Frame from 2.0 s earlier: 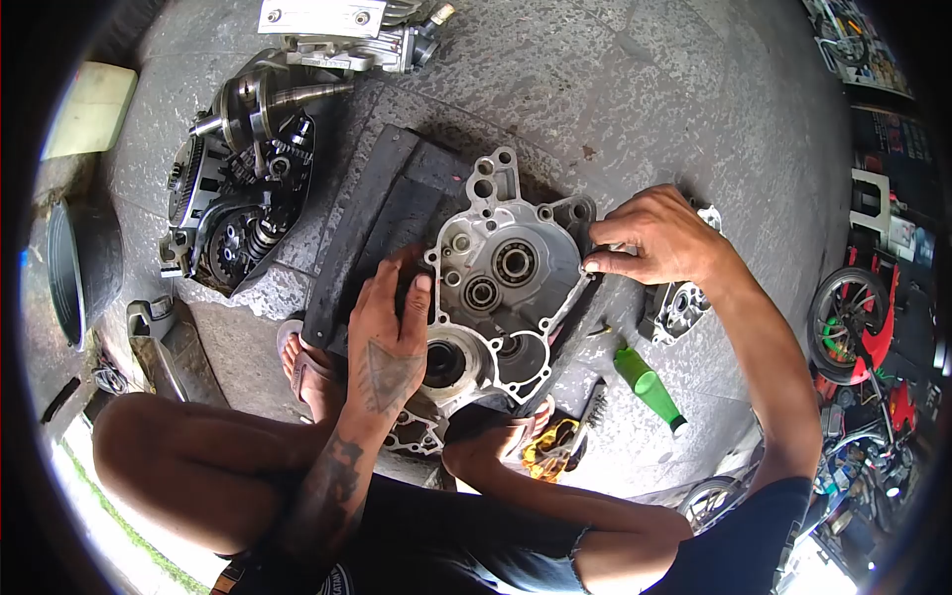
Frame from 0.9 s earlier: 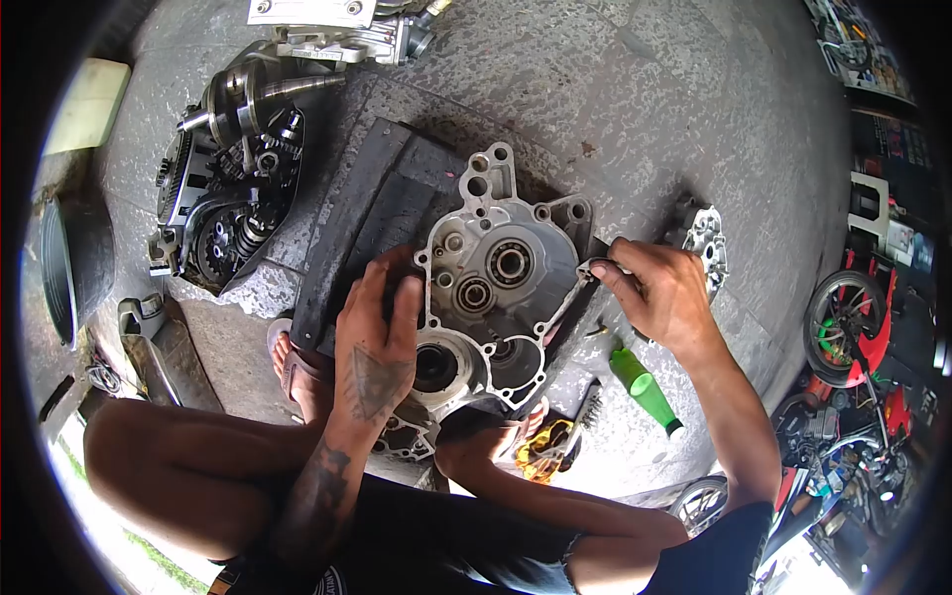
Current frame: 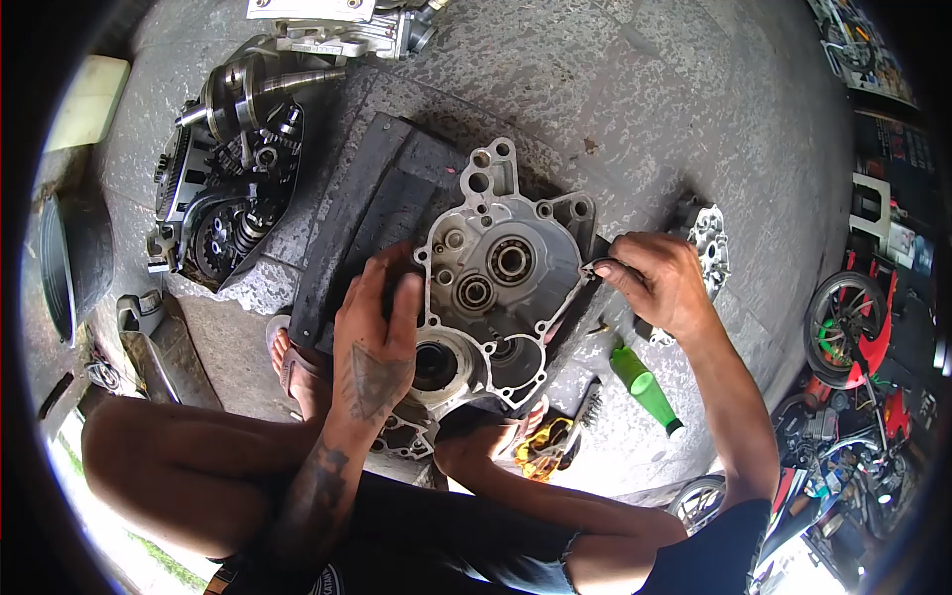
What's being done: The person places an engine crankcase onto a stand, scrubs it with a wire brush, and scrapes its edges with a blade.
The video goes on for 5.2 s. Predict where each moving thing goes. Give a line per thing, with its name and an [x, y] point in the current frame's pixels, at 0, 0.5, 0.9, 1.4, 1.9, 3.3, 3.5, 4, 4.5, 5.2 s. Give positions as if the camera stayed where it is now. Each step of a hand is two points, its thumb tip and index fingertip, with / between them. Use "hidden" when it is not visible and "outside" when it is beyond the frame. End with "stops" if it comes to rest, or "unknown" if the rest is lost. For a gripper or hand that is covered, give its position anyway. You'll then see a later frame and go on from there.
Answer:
flat metal scraper blade: [602, 253] [610, 258] [606, 254] [606, 258] [604, 255] [603, 259] [604, 258] [590, 252] [554, 326] [546, 380]
right hand: [599, 267]/[626, 265] [611, 273]/[638, 272] [603, 268]/[626, 271] [601, 273]/[624, 274] [599, 272]/[619, 277] [581, 277]/[609, 257] [582, 278]/[612, 267] [599, 261]/[607, 272] [559, 336]/[574, 342] [565, 391]/[572, 384]

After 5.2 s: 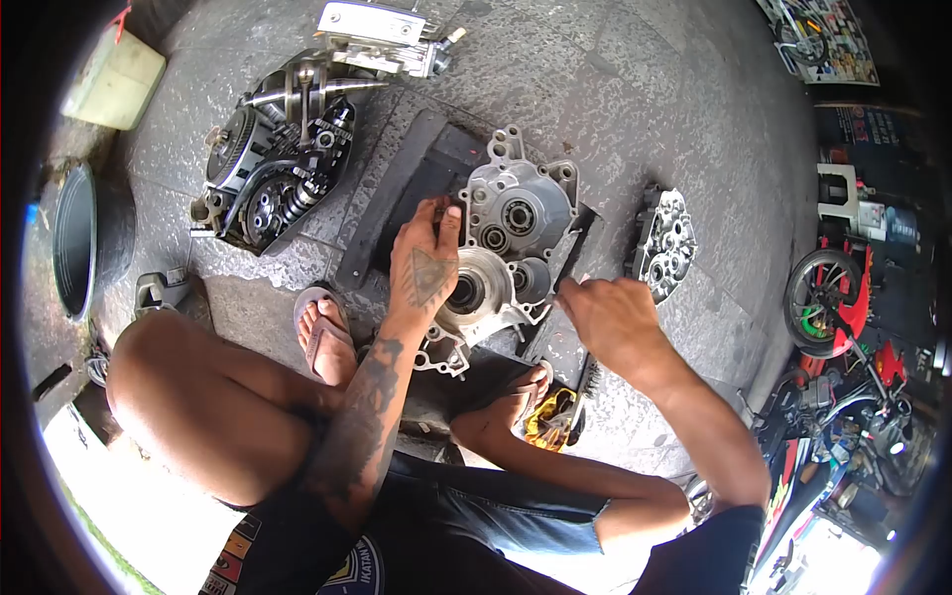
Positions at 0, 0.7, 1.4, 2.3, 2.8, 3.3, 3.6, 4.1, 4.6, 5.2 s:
flat metal scraper blade: [556, 296] [557, 297] [551, 307] [528, 316] [523, 312] [516, 323] [549, 288] [532, 270] [519, 269] [514, 263]
right hand: [573, 301]/[576, 300] [566, 293]/[588, 302] [560, 306]/[583, 317] [527, 322]/[510, 344] [529, 318]/[499, 346] [518, 327]/[500, 346] [555, 296]/[562, 294] [536, 282]/[541, 277] [529, 277]/[534, 274] [526, 273]/[531, 265]

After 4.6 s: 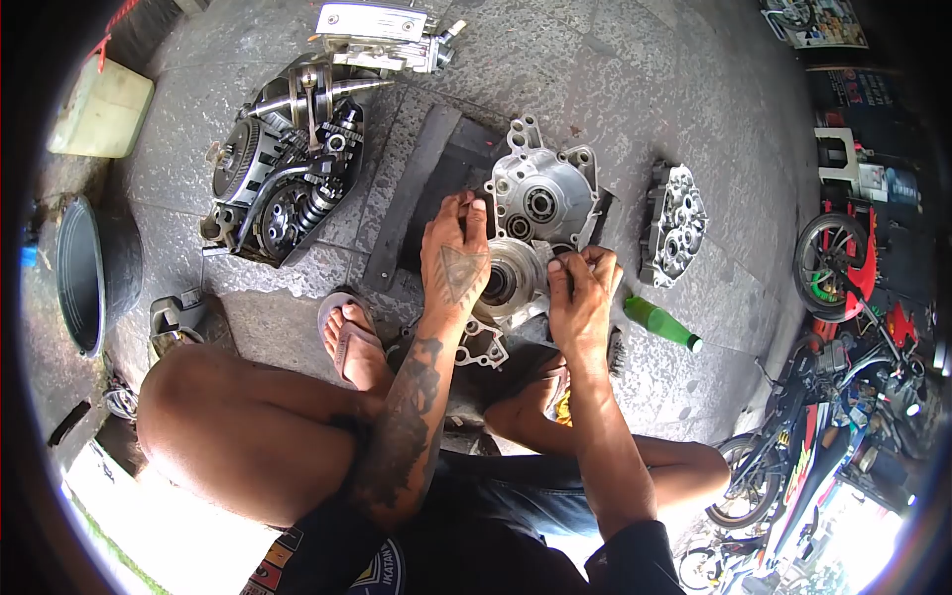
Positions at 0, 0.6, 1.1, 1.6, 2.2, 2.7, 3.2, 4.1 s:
flat metal scraper blade: [547, 256] [543, 251] [527, 239] [527, 240] [504, 228] [503, 229] [516, 230] [513, 230]
left hand: [479, 199]/[475, 202] [472, 193]/[469, 199] [481, 222]/[469, 210] [491, 238]/[475, 215] [469, 223]/[473, 217] stops
right hand: [558, 263]/[562, 260] [556, 260]/[560, 252] [545, 245]/[548, 238] [538, 243]/[541, 234] [502, 231]/[524, 223] [499, 234]/[520, 230] [524, 230]/[534, 222] [519, 230]/[530, 224]

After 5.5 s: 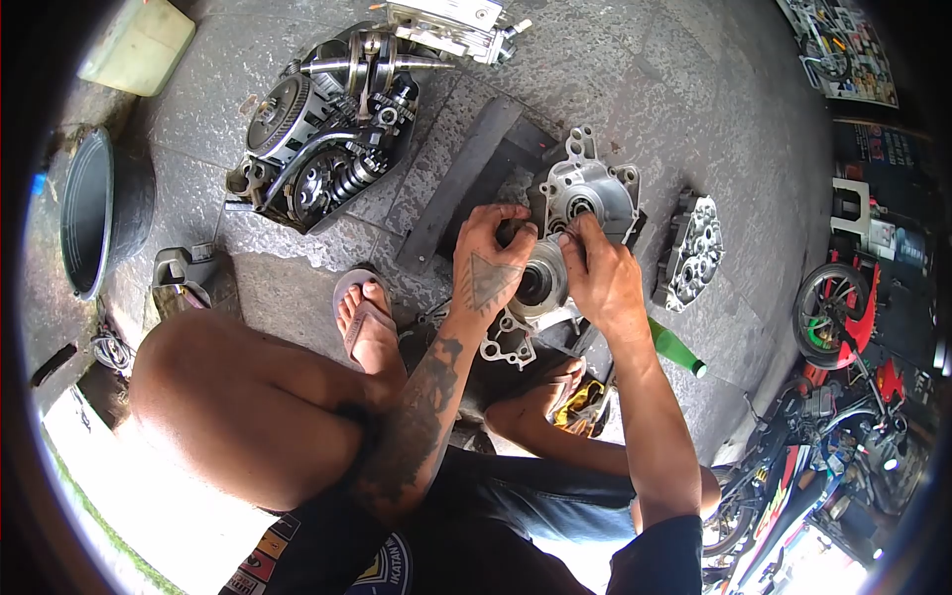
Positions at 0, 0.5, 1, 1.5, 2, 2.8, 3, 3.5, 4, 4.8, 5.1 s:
flat metal scraper blade: [559, 235] [562, 234] [560, 235] [559, 236] [558, 236] [558, 253] [558, 248] [556, 248] [551, 253] [545, 253] [538, 254]
left hand: [529, 226]/[519, 212] [535, 233]/[521, 212] [537, 234]/[521, 212] [537, 233]/[522, 212] [534, 232]/[521, 212] [536, 232]/[522, 213] [535, 232]/[522, 213] [534, 233]/[521, 212] [535, 233]/[523, 216] [516, 222]/[521, 215] [481, 206]/[503, 203]

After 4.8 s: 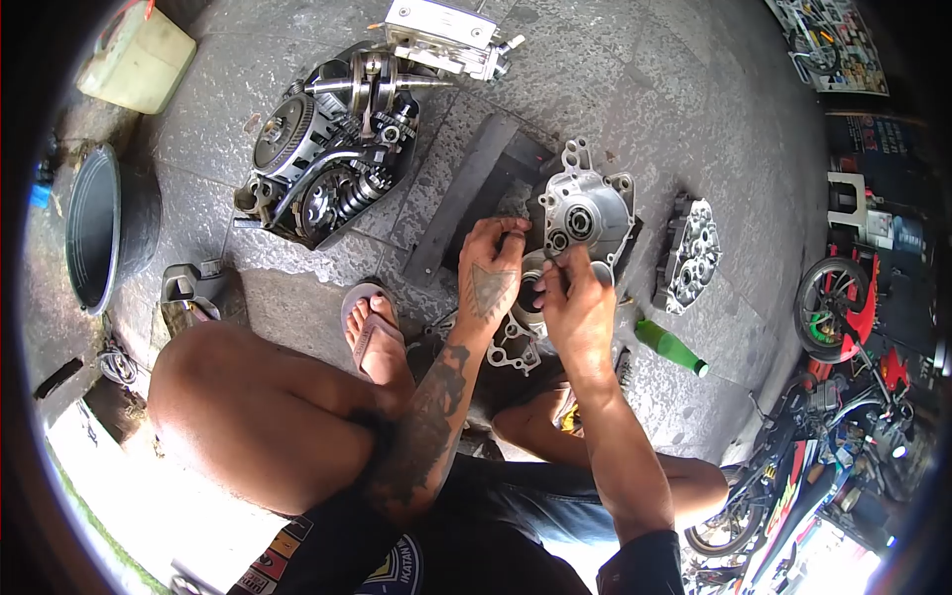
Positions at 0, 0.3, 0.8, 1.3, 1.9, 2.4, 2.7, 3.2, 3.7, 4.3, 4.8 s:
flat metal scraper blade: [546, 262] [539, 263] [545, 250] [515, 262] [507, 272] [495, 296] [498, 283] [517, 304] [518, 306] [516, 302] [577, 343]
left hand: [517, 233]/[522, 227] [483, 219]/[504, 216] [472, 248]/[487, 243] [471, 298]/[482, 281] [465, 304]/[479, 285] [453, 306]/[479, 284] [453, 304]/[482, 283] [455, 305]/[482, 283] [455, 303]/[483, 283] [459, 305]/[483, 285] [460, 292]/[474, 278]
right hand: [549, 267]/[556, 269] [540, 272]/[546, 272] [546, 264]/[551, 265] [533, 266]/[535, 268] [520, 278]/[522, 279] [515, 296]/[525, 295] [513, 290]/[524, 288] [532, 305]/[533, 295] [533, 306]/[533, 296] [530, 300]/[537, 289] [582, 360]/[584, 353]

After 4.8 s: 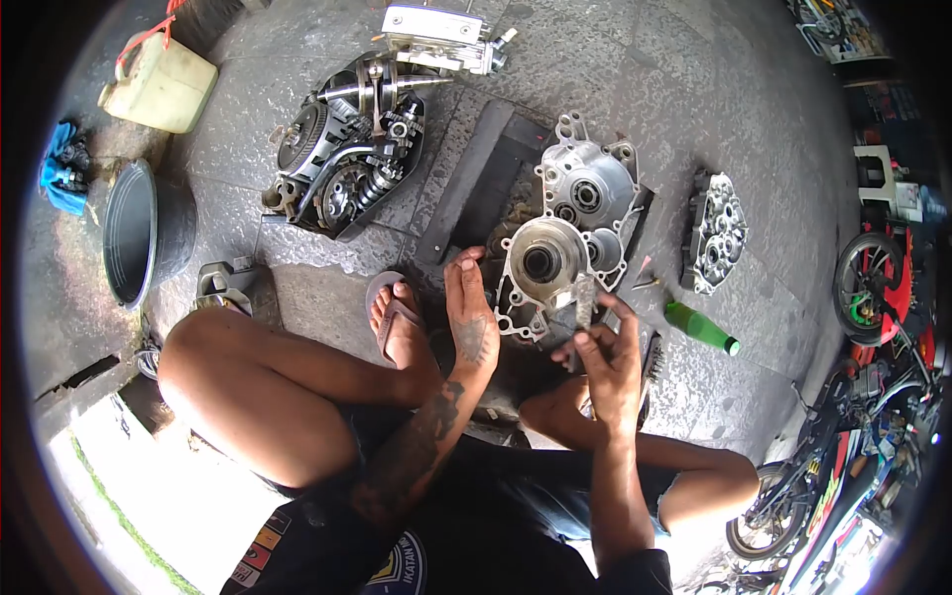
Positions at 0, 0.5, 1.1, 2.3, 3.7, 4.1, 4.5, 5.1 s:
flat metal scraper blade: [583, 309] [514, 274] [500, 263] [507, 248] [532, 303] [559, 307] [545, 327] [555, 333]
right hand: [589, 326]/[591, 320] [534, 272]/[536, 263] [525, 263]/[528, 254] [527, 254]/[532, 249] [553, 309]/[556, 300] [556, 325]/[559, 320] [550, 338]/[552, 344] [567, 350]/[576, 337]

